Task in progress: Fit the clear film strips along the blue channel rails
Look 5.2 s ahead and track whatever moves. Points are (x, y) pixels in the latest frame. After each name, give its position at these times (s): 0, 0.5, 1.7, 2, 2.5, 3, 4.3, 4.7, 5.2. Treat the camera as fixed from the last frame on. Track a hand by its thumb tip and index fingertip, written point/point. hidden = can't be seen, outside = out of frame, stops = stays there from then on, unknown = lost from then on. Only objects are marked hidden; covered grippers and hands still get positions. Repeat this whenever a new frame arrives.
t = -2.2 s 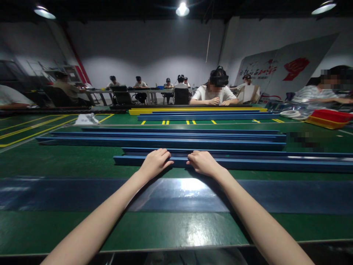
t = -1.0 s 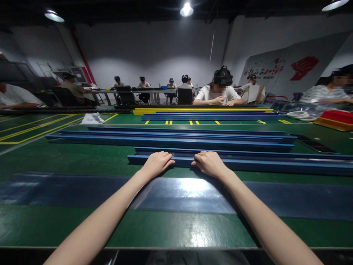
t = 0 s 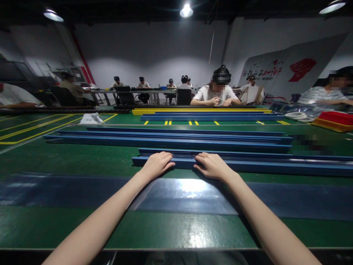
blue channel rail: (258, 163) (258, 164) (255, 163) (254, 163) (254, 163) (248, 163) (228, 164) (226, 163) (225, 163)
left hand: (174, 164)/(172, 160) (174, 164)/(173, 160) (174, 164)/(172, 160) (174, 164)/(172, 160) (174, 164)/(168, 161) (175, 164)/(167, 160) (157, 165)/(153, 162) (150, 165)/(147, 161) (146, 165)/(142, 163)
right hand: (195, 166)/(198, 164) (194, 166)/(194, 163) (194, 165)/(197, 165) (194, 165)/(197, 165) (194, 165)/(196, 164) (194, 163)/(196, 164) (184, 163)/(185, 163) (180, 163)/(181, 162) (175, 164)/(175, 161)

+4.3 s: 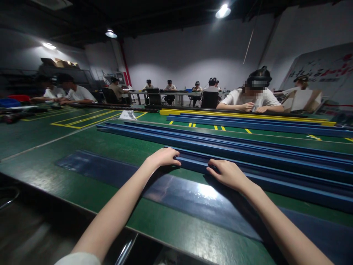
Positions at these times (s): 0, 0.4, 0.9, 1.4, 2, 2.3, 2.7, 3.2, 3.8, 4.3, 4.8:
blue channel rail: (265, 180) (261, 179) (259, 178) (257, 178) (251, 175) (249, 175) (253, 176) (294, 187) (323, 193) (305, 188) (291, 183)
left hand: (180, 165)/(176, 161) (173, 164)/(171, 159) (170, 163)/(166, 160) (166, 162)/(164, 160) (166, 163)/(165, 160) (171, 163)/(171, 161) (175, 165)/(175, 162) (198, 172)/(195, 166) (229, 176)/(222, 174) (206, 167)/(199, 167) (189, 164)/(187, 163)
right hand: (209, 168)/(208, 169) (204, 168)/(204, 167) (198, 168)/(198, 165) (196, 166)/(197, 166) (187, 165)/(187, 161) (183, 164)/(182, 160) (187, 164)/(189, 165) (220, 172)/(222, 173) (243, 178)/(243, 179) (222, 171)/(222, 171) (244, 176)/(246, 176)

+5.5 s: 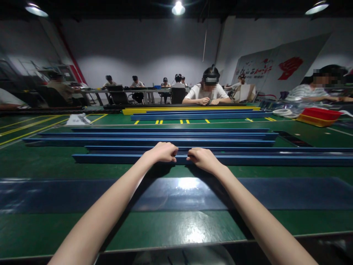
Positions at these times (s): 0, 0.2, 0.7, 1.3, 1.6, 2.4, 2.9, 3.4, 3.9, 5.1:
blue channel rail: (221, 157) (216, 156) (201, 157) (184, 157) (174, 155) (165, 150) (170, 147) (169, 143) (168, 140) (167, 145)
left hand: (175, 161)/(173, 158) (167, 161)/(166, 158) (177, 161)/(179, 157) (164, 159)/(162, 157) (156, 157)/(155, 156) (165, 143)/(162, 146) (162, 140)/(161, 140) (161, 137)/(161, 136) (160, 135)/(160, 133) (173, 126)/(173, 122)
right hand: (190, 158)/(190, 159) (201, 158)/(202, 159) (195, 157)/(196, 159) (198, 158)/(197, 158) (198, 157)/(199, 158) (189, 151)/(189, 152) (196, 147)/(197, 149) (193, 142)/(195, 143) (191, 132)/(194, 134) (201, 125)/(201, 124)

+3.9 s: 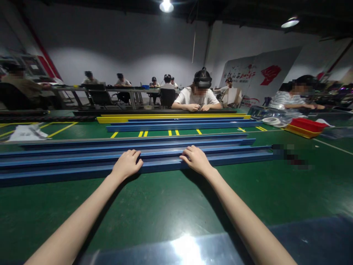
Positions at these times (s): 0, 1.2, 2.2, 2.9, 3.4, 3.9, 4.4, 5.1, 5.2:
blue channel rail: (152, 163) (147, 170) stops
blue channel rail: (154, 143) (159, 143) (165, 138) (156, 159) (150, 185) (145, 185) (143, 186) (137, 188) (134, 187)
left hand: (141, 159)/(141, 154) (158, 144)/(159, 138) (158, 144)/(157, 129) (152, 179)/(151, 156) (146, 211)/(149, 181) (141, 212)/(147, 180) (200, 186)/(194, 183) (185, 183)/(181, 182) (182, 183)/(178, 183)
right hand: (181, 157)/(184, 157) (192, 142)/(192, 139) (182, 141)/(186, 131) (192, 170)/(196, 152) (190, 200)/(193, 177) (183, 205)/(188, 178) (211, 196)/(210, 176) (202, 201)/(201, 179) (204, 201)/(204, 178)

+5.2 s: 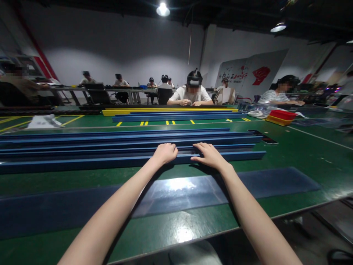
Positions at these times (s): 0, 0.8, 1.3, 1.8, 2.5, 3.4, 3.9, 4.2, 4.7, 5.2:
blue channel rail: (139, 160) (125, 161) (117, 162) (116, 162) (114, 161) (119, 163) stops
left hand: (176, 148)/(174, 151) (155, 150)/(156, 149) (172, 149)/(172, 149) (166, 150)/(165, 152) (172, 149)/(171, 151) (189, 151)/(187, 150) (189, 151)/(186, 150) (188, 151)/(187, 150) (189, 151)/(187, 150) (189, 148)/(188, 149)
right hand: (192, 159)/(192, 146) (190, 157)/(195, 147) (178, 158)/(185, 149) (189, 158)/(190, 147) (195, 157)/(198, 148) stops

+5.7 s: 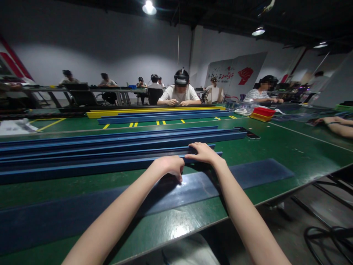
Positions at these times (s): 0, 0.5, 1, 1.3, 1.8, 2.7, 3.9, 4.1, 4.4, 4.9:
clear film strip: (150, 197) (150, 197) (150, 193) (152, 185) (152, 174) (152, 167) (148, 163) (149, 160) (148, 158) (147, 157)
left hand: (180, 182)/(180, 176) (178, 183)/(177, 178) (176, 176)/(176, 174) (178, 168)/(179, 165) (176, 149)/(178, 148) (180, 149)/(181, 146) (191, 161)/(188, 148) (190, 162)/(189, 150) (189, 162)/(189, 150) (189, 160)/(187, 147)
right hand: (185, 157)/(188, 147) (185, 157)/(188, 147) (186, 155)/(187, 145) (190, 143)/(191, 143) (187, 142)/(189, 150) (190, 143)/(197, 146) (200, 142)/(203, 145) (201, 142)/(205, 145) (201, 143)/(204, 145) (189, 146)/(190, 149)

